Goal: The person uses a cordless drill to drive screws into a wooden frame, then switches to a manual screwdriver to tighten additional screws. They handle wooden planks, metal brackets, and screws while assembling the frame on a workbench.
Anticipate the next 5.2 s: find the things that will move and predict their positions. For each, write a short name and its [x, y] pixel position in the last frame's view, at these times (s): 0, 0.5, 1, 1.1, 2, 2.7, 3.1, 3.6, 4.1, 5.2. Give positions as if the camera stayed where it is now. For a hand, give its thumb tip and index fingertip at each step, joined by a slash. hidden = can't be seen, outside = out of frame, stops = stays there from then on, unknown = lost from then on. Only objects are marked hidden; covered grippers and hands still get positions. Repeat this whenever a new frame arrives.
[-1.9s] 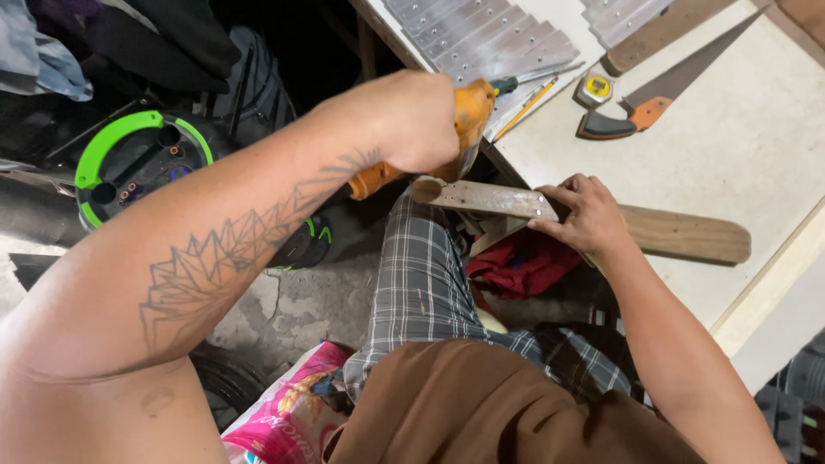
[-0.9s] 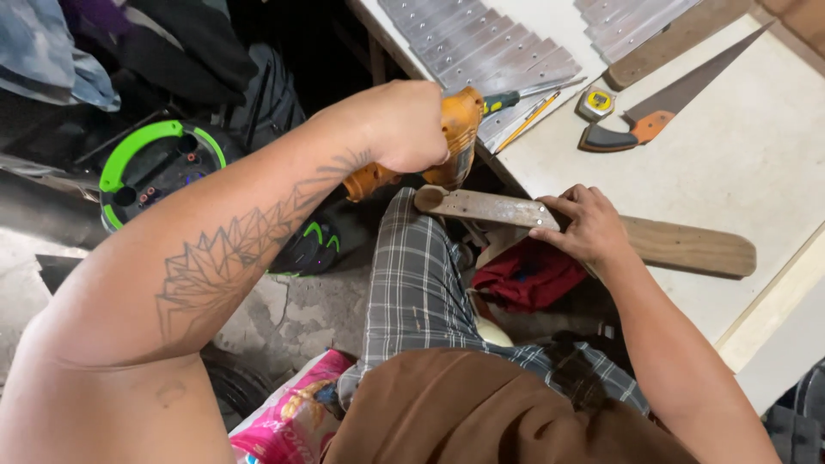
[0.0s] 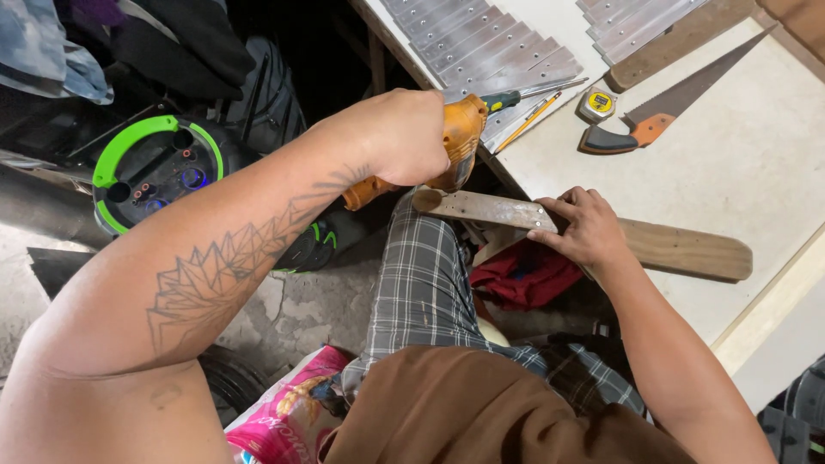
orange power drill: [459, 133] [454, 131] [460, 132] [460, 130] [458, 132] [463, 139] [462, 139] [460, 140] [459, 150] [462, 143]
left hand: [420, 152]/[425, 141] [419, 161]/[417, 142] [421, 154]/[420, 159] [423, 155]/[418, 164] [424, 163]/[423, 142] [426, 168]/[427, 142] [428, 163]/[428, 144] [426, 166]/[424, 148] [429, 178]/[427, 152] [426, 169]/[423, 164]

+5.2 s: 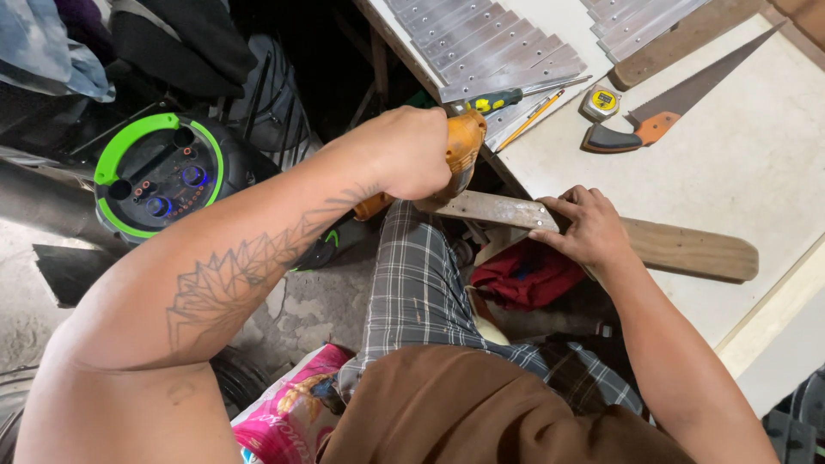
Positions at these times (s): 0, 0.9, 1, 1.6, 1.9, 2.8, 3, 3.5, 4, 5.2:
left hand: [425, 166]/[422, 161] [428, 166]/[427, 152] [429, 167]/[428, 149] [432, 163]/[429, 145] [434, 172]/[429, 149] [429, 167]/[428, 149] [430, 163]/[426, 144] [436, 172]/[428, 145] [419, 152]/[412, 132] [431, 169]/[418, 145]

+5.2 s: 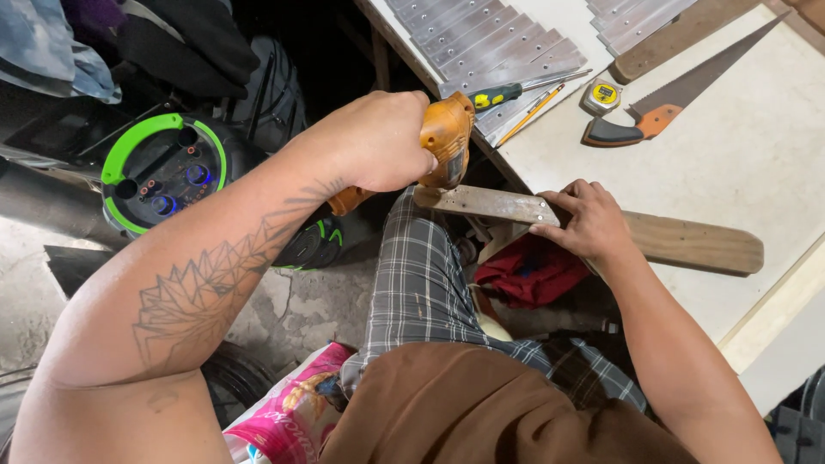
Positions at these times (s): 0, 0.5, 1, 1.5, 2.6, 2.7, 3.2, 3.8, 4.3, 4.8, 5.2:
orange power drill: [442, 135] [454, 138] [453, 141] [450, 145] outside outside outside outside outside outside outside
T-shaped wooden frame: [570, 219] [570, 218] [571, 219] [570, 219] [570, 221] [569, 219] [567, 223] [572, 238] stops
left hand: [428, 161]/[415, 138] [435, 162]/[428, 139] [430, 166]/[424, 138] [434, 172]/[424, 141] [246, 10]/[237, 13] [253, 7]/[239, 15] outside outside outside outside outside
right hand: [535, 229]/[543, 195] [536, 229]/[543, 195] [536, 231]/[543, 197] [535, 230]/[542, 196] [535, 233]/[543, 198] [535, 233]/[544, 198] [534, 239]/[544, 203] [556, 242]/[550, 215] stops

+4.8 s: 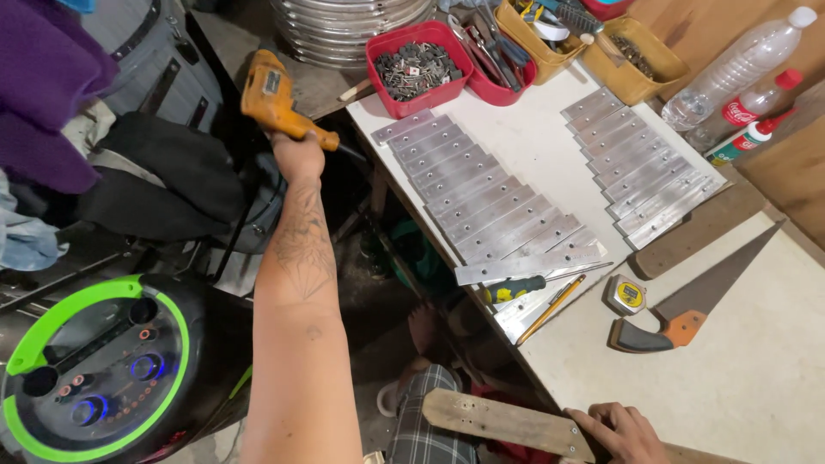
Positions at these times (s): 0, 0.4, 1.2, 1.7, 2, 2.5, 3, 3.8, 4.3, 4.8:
orange power drill: [272, 101] [261, 79] [265, 98] stops
T-shaped wooden frame: [601, 447] [598, 443] [599, 448] [604, 446] [604, 441] [606, 438] [605, 442] outside hidden outside
left hand: [309, 130]/[284, 124] [268, 105]/[253, 95] outside [372, 454]/[334, 404] outside [408, 441]/[402, 392] [369, 419]/[353, 385] outside unknown
right hand: [578, 459]/[572, 404] [574, 448]/[568, 405] [566, 456]/[571, 410] [566, 456]/[571, 409] [566, 451]/[570, 403] [565, 452]/[572, 401] [570, 453]/[574, 405] outside unknown

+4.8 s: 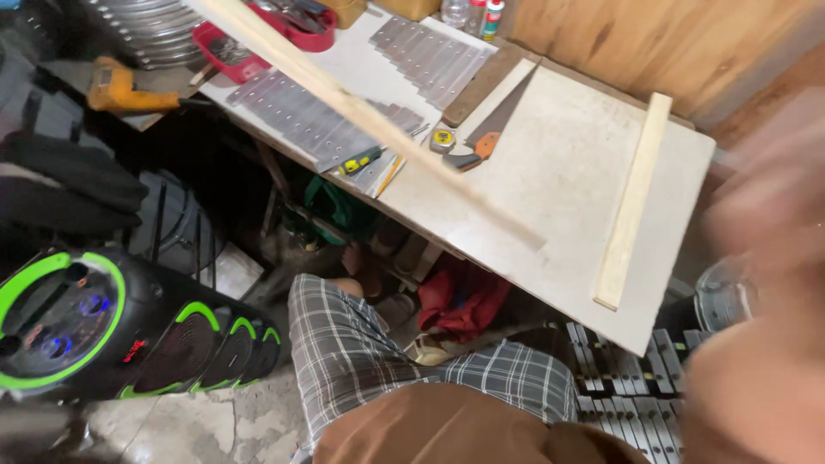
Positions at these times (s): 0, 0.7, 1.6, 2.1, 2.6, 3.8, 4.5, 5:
T-shaped wooden frame: [357, 141] [381, 199] [478, 268] [494, 280] [497, 273] [507, 249] stops
yellow pencil: [388, 175] [388, 175] [388, 175] [404, 149] [425, 131] [462, 130] stops
right hand: [672, 312]/[637, 292] [376, 250]/[402, 211] [526, 316]/[513, 292] [540, 327]/[530, 303] [547, 314]/[533, 296] [557, 286]/[554, 267] stops

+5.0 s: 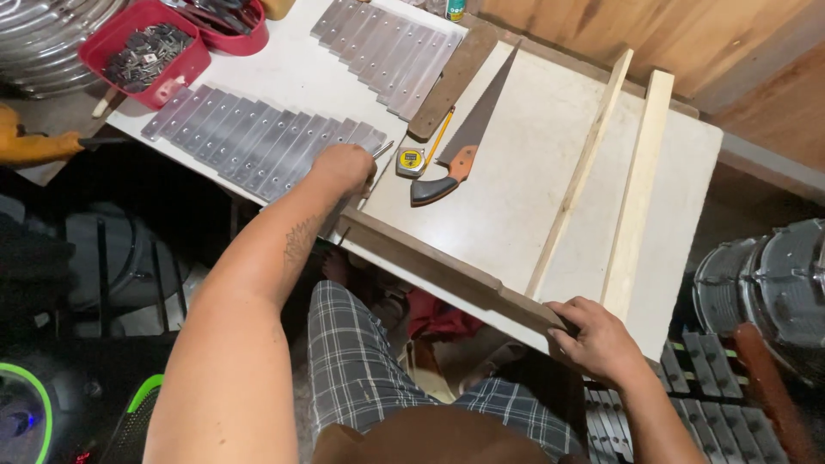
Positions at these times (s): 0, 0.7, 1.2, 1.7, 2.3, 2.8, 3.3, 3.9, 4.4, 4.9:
T-shaped wooden frame: [496, 293] [497, 293] [497, 293] [498, 297] [498, 297] [494, 300] [500, 298] [514, 315] [502, 312] [502, 312]
pale wooden plank: [638, 193] [638, 193] [638, 193] [638, 193] [638, 193] [638, 193] [638, 193] [639, 203] [716, 212] [539, 148]
thin metal nails: hidden hidden hidden [441, 215] [540, 383] [466, 281] [468, 283] [470, 286] [407, 332] [351, 344]
left hand: [362, 192]/[363, 182] [353, 202]/[356, 192] [372, 177]/[369, 162] [429, 201]/[436, 209] [538, 386]/[531, 378] [467, 287]/[462, 279] [470, 276]/[465, 269] [468, 294]/[460, 289] [403, 337]/[400, 335] [347, 354]/[346, 356]
right hand: [553, 331]/[548, 304] [552, 331]/[548, 304] [559, 341]/[559, 310] [564, 363]/[548, 345] [549, 366]/[539, 373] [600, 357]/[616, 333] [590, 358]/[605, 344] [608, 304]/[643, 307] [693, 346]/[708, 351] [499, 213]/[498, 225]

